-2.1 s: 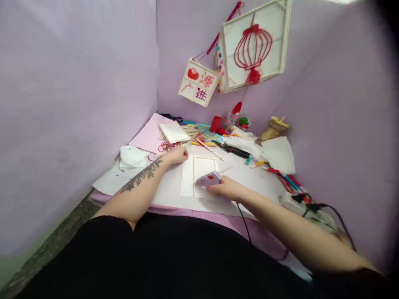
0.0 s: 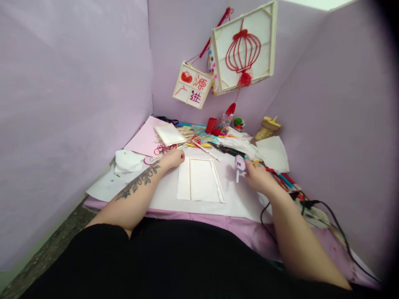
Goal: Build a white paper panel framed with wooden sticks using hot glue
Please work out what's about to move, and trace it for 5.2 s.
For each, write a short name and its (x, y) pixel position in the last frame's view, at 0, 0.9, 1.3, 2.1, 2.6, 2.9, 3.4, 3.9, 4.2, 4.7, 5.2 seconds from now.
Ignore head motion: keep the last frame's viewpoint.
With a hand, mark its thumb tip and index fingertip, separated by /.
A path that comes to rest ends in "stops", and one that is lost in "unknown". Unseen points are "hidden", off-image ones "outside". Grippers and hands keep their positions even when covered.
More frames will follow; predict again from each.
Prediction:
lilac hot glue gun: (241, 164) (254, 168) stops
white paper panel with stick frame: (199, 180) (192, 180) (189, 180) (187, 172) (188, 172) (190, 173) (191, 176) stops
short wooden stick: (200, 159) (202, 161) (207, 166) (211, 168) (210, 173) (213, 174) (224, 171) stops
left hand: (181, 159)/(183, 160) (179, 159)/(176, 157) (186, 156)/(185, 153) (200, 142)/(196, 141) (193, 186)/(191, 187) (192, 188)/(191, 189) (187, 160)/(188, 162) (192, 158)/(191, 157) (186, 162)/(188, 161) (186, 162)/(188, 161) (185, 165)/(192, 158)
right hand: (247, 173)/(245, 161) (213, 198)/(205, 198) (187, 204)/(183, 199) (198, 181)/(191, 182) (208, 178)/(212, 180) (215, 179)/(216, 181) (213, 158)/(210, 159) (202, 160)/(199, 159) (204, 161)/(201, 162) (195, 162)/(191, 160) (200, 167)/(195, 163)

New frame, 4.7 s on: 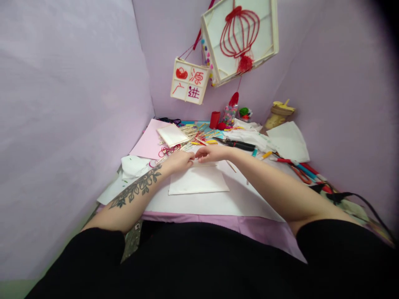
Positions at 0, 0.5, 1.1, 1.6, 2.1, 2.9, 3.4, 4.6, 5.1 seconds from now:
left hand: (191, 162)/(193, 161) (190, 165)/(197, 157) (193, 164)/(198, 156) (194, 165)/(199, 155) (194, 165)/(198, 157) (195, 158)/(199, 152) (197, 160)/(200, 163) (194, 164)/(199, 165) (199, 165)/(199, 165)
right hand: (200, 162)/(196, 160) (205, 165)/(200, 162) (204, 165)/(199, 162) (208, 163)/(202, 162) (209, 162)/(200, 160) (208, 166)/(201, 164) (200, 153)/(203, 163) (206, 166)/(204, 165) (206, 166)/(203, 165)

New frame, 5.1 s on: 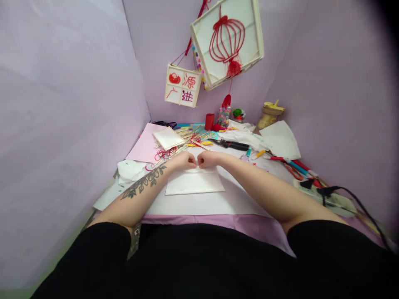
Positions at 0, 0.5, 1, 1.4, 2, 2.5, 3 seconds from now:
left hand: (195, 167)/(195, 167) (193, 164)/(189, 165) (188, 163)/(185, 165) (186, 167)/(185, 167) (189, 166)/(187, 167) (183, 162)/(183, 163) (179, 167)/(182, 169)

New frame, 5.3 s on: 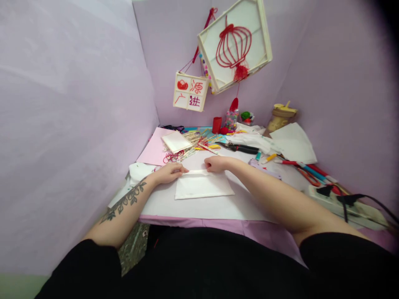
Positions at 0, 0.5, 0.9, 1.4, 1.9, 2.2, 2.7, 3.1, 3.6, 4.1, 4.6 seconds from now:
left hand: (183, 174)/(183, 176) (185, 171)/(186, 172) (190, 165)/(187, 170) (187, 169)/(187, 172) (189, 169)/(188, 171) (182, 168)/(185, 170) (176, 168)/(179, 170) (185, 169)/(187, 171) (192, 169)/(194, 170) stops
right hand: (210, 170)/(208, 169) (210, 171)/(208, 170) (209, 171)/(207, 169) (209, 171)/(207, 169) (209, 170)/(207, 169) (209, 170)/(207, 169) (209, 170)/(207, 169) (214, 165)/(212, 164) (206, 162)/(208, 169) (203, 171)/(201, 171) (202, 170)/(201, 172)

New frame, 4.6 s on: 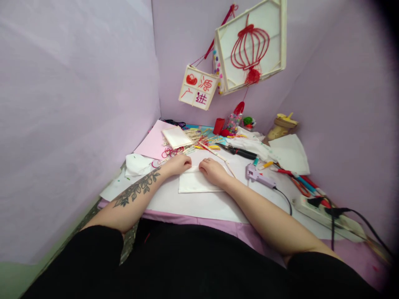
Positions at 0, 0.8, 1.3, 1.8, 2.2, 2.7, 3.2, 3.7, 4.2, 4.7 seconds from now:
left hand: (189, 165)/(191, 167) (189, 166)/(191, 167) (193, 165)/(194, 167) (193, 166)/(195, 167) (193, 165)/(195, 167) (195, 164)/(196, 167) (197, 166)/(198, 167) (198, 166)/(198, 167) (201, 165)/(201, 167) (197, 165)/(197, 166)
right hand: (201, 168)/(200, 171) (200, 172)/(196, 175) (200, 173)/(196, 173) (208, 173)/(202, 170) (204, 171)/(200, 172) (207, 173)/(200, 170) (213, 170)/(207, 168) (208, 170)/(204, 173) stops

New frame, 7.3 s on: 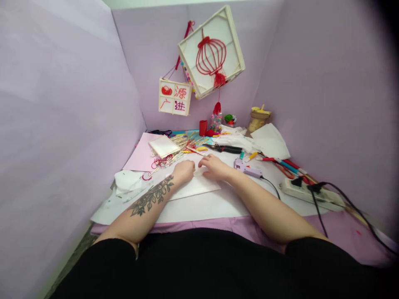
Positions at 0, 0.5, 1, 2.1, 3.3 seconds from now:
lilac hot glue gun: (246, 169) (246, 169) (246, 169) (242, 156) (203, 168)
left hand: (194, 170)/(194, 170) (195, 173)/(193, 169) (188, 167)/(188, 170) (186, 167)/(186, 169) (185, 172)/(188, 170)
right hand: (206, 172)/(199, 168) (201, 166)/(199, 168) (224, 150)/(217, 149) (258, 162)/(257, 159) (202, 174)/(209, 176)

